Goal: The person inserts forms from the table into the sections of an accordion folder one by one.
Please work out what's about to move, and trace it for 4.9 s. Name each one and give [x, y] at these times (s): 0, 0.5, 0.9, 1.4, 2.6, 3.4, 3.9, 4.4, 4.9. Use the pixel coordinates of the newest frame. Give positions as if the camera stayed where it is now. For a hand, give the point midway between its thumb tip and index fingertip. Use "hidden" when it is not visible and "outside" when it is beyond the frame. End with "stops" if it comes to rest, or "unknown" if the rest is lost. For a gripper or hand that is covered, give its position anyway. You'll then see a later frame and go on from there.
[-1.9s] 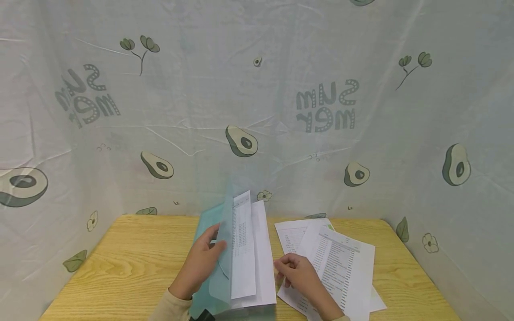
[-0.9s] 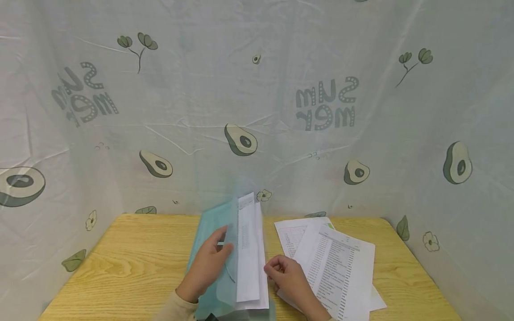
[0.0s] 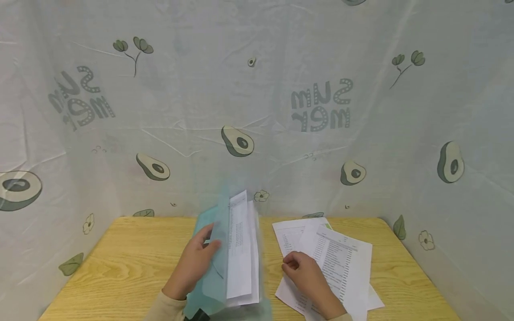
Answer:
white form with black printed table: [336, 270] [333, 271] [327, 271] [315, 268] [305, 266] [302, 265] [301, 262] [304, 259] [306, 254]
right hand: [287, 264] [297, 271] [318, 267] [317, 262] [340, 265] [337, 266] [333, 256] [337, 246] [341, 243]

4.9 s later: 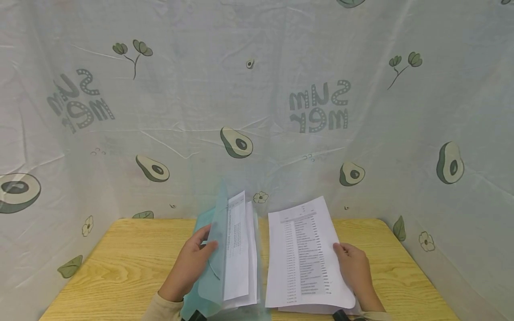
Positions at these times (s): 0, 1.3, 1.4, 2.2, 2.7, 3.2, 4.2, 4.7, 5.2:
white form with black printed table: [305, 255] [303, 252] [301, 252] [296, 251] [293, 248] [288, 250] [268, 258] [264, 258] [262, 259]
right hand: [340, 244] [339, 240] [338, 240] [332, 240] [328, 239] [324, 240] [294, 245] [289, 247] [290, 256]

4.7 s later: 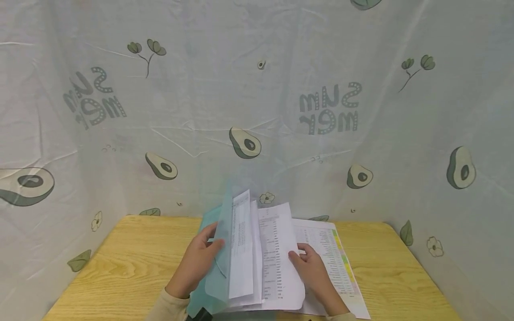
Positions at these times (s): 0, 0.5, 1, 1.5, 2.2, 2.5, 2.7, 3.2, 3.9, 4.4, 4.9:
right hand: [295, 248] [296, 257] [286, 257] [285, 272] [273, 271] [275, 268] [293, 259] [334, 255] [348, 260] [352, 264] [351, 266]

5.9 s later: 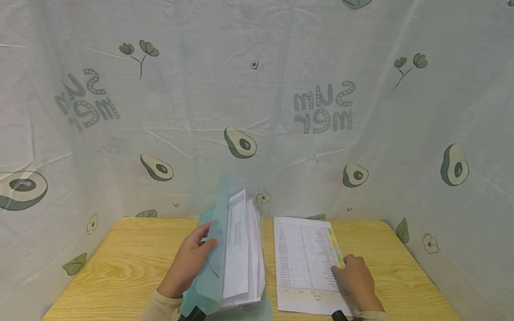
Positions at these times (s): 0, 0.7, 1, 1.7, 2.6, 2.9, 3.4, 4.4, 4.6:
form with green and yellow highlights: [311, 264] [306, 263] [307, 264] [312, 251] [307, 251] [303, 251] [303, 250] [297, 251] [297, 248]
right hand: [345, 265] [340, 268] [340, 262] [347, 247] [342, 243] [339, 243] [339, 243] [332, 244] [334, 242]

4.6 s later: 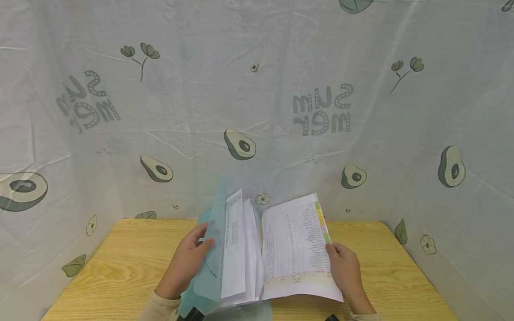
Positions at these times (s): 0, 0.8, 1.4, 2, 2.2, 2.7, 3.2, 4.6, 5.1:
form with green and yellow highlights: [296, 249] [296, 251] [296, 248] [298, 241] [296, 242] [288, 246] [277, 258] [265, 260] [261, 260]
right hand: [332, 243] [331, 245] [331, 241] [333, 236] [332, 236] [319, 243] [304, 251] [280, 263] [270, 266]

